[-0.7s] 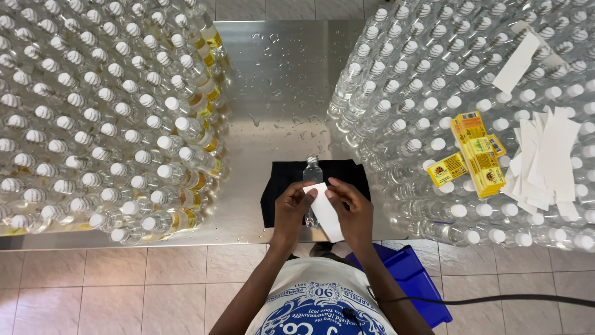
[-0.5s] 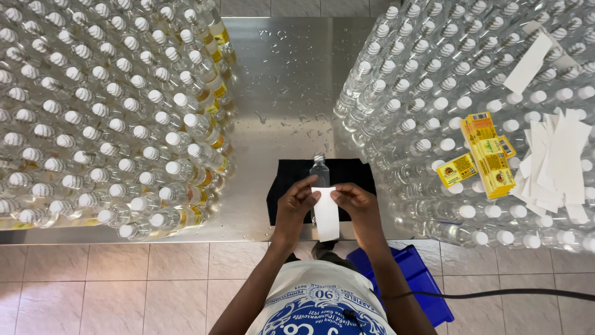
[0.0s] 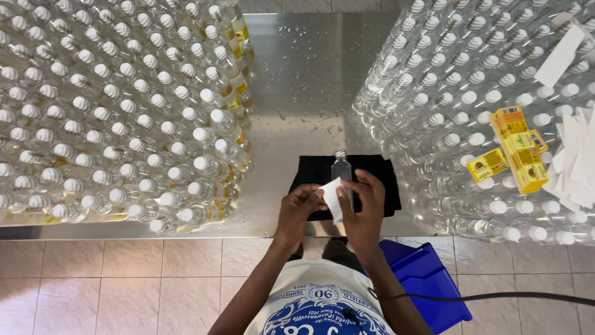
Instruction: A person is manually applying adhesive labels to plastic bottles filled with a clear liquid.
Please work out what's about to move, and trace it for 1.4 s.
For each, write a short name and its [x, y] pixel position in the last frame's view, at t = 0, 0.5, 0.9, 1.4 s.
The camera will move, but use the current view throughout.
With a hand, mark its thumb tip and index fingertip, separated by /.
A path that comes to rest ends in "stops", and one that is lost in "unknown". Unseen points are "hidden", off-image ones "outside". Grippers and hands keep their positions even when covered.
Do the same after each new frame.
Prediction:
label with white backing: [334, 199] [315, 207] [320, 207] [341, 206]
left hand: [321, 197]/[325, 194] [302, 203]/[306, 199] [304, 203]/[310, 198] [339, 207]/[343, 197]
right hand: [342, 194]/[346, 185] [306, 214]/[311, 197] [311, 213]/[316, 199] [349, 201]/[347, 194]

